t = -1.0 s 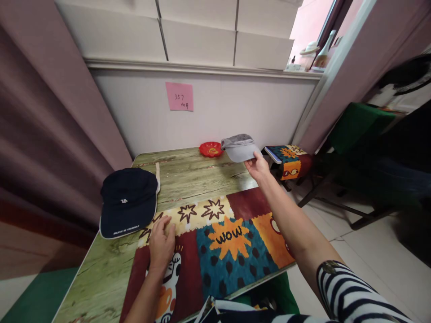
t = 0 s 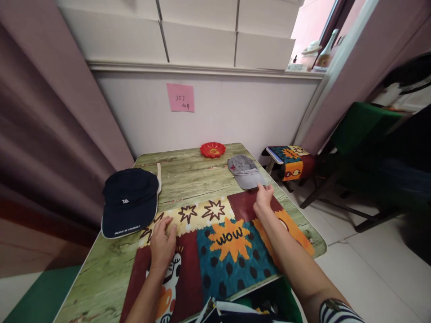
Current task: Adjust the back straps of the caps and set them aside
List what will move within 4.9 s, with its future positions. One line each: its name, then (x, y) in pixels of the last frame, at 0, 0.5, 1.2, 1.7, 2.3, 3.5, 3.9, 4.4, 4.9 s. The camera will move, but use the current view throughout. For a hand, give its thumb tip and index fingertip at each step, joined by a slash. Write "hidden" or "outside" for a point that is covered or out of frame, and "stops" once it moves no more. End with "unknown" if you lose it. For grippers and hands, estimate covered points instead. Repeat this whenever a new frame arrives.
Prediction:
navy baseball cap: (130, 201) (130, 201) (133, 202) (130, 197) (187, 206) (203, 219) (202, 221) (204, 224) (202, 217)
left hand: (174, 224)/(173, 220) (174, 230)/(175, 224) (130, 187)/(119, 189) (112, 181)/(110, 183) (171, 183)/(167, 186) (167, 210)/(186, 197) (171, 210)/(185, 198) (173, 211)/(190, 200) (176, 202)/(191, 193)

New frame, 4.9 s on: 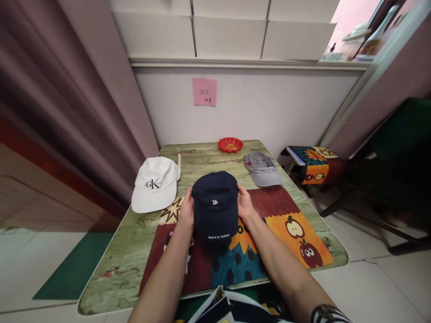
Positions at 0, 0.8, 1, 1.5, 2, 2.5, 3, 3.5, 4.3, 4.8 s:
navy baseball cap: (215, 205) (221, 191) (221, 196) (222, 197) (222, 197) (218, 199) (219, 199) (222, 199) (218, 200) (218, 199)
left hand: (193, 188)/(206, 182) (202, 192)/(207, 186) (200, 198)/(205, 194) (219, 186)/(216, 182) (207, 193)/(207, 191) (212, 195)/(206, 193) (209, 196)/(207, 190) (208, 198)/(207, 194) (210, 197)/(210, 192) (211, 198)/(211, 193)
right hand: (236, 184)/(225, 182) (243, 186)/(238, 182) (249, 191)/(239, 187) (221, 192)/(223, 193) (238, 184)/(237, 186) (233, 186)/(229, 184) (230, 186)/(225, 190) (238, 178)/(236, 180) (222, 191)/(221, 198) (220, 192)/(219, 201)

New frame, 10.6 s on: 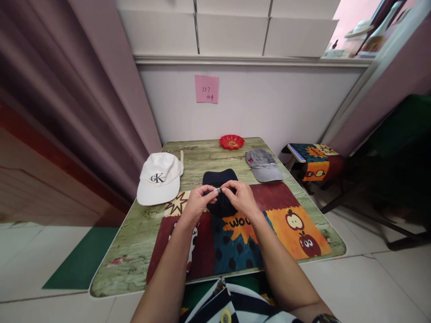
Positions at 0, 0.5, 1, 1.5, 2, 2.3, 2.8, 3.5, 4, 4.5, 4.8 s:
navy baseball cap: (220, 193) (219, 191) (220, 192) (218, 192) (218, 192) (219, 193) (219, 192) (220, 193) (220, 192) (218, 173) (218, 172)
left hand: (221, 192)/(218, 192) (206, 186)/(204, 190) (207, 189)/(209, 190) (212, 189)/(213, 189) (210, 189)/(209, 192) (210, 189)/(209, 192) (212, 190)/(212, 189) (212, 192)/(211, 192) (212, 194)/(211, 193) (212, 173)/(210, 174) (214, 169)/(213, 170)
right hand: (224, 188)/(220, 191) (234, 183)/(231, 185) (228, 186)/(228, 183) (212, 193)/(211, 188) stops

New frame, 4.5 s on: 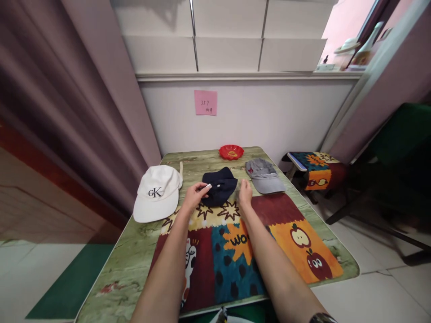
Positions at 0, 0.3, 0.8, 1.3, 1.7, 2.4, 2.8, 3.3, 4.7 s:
left hand: (212, 187)/(210, 187) (214, 183)/(213, 183) (208, 178)/(208, 179) (212, 180)/(212, 180) (211, 181)/(210, 182) (196, 176)/(195, 175) (207, 181)/(206, 185) (204, 180)/(205, 185) (196, 171)/(204, 169)
right hand: (243, 178)/(240, 176) (227, 172)/(222, 172) (216, 182)/(213, 181) (218, 180)/(216, 182) (218, 178)/(216, 183) (226, 176)/(224, 177) (222, 180)/(222, 184) (226, 175)/(226, 179) (233, 169)/(232, 167)

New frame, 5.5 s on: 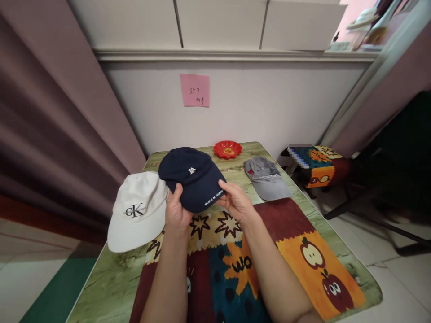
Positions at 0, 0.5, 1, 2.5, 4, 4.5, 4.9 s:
navy baseball cap: (192, 178) (246, 155) (270, 172) (267, 177) stops
white CK baseball cap: (138, 211) (138, 211) (138, 211) (138, 211) (145, 196) (218, 197) (216, 196)
left hand: (181, 182)/(180, 174) (196, 185)/(198, 184) (197, 185)/(196, 184) (170, 187)/(163, 185) (136, 190)/(136, 189) (199, 185)/(200, 185) (186, 182)/(203, 187)
right hand: (218, 182)/(216, 184) (263, 167)/(263, 163) (282, 181)/(286, 182) (289, 180)/(293, 177) (237, 174)/(234, 176) (230, 178)/(228, 174) (236, 175)/(229, 173)

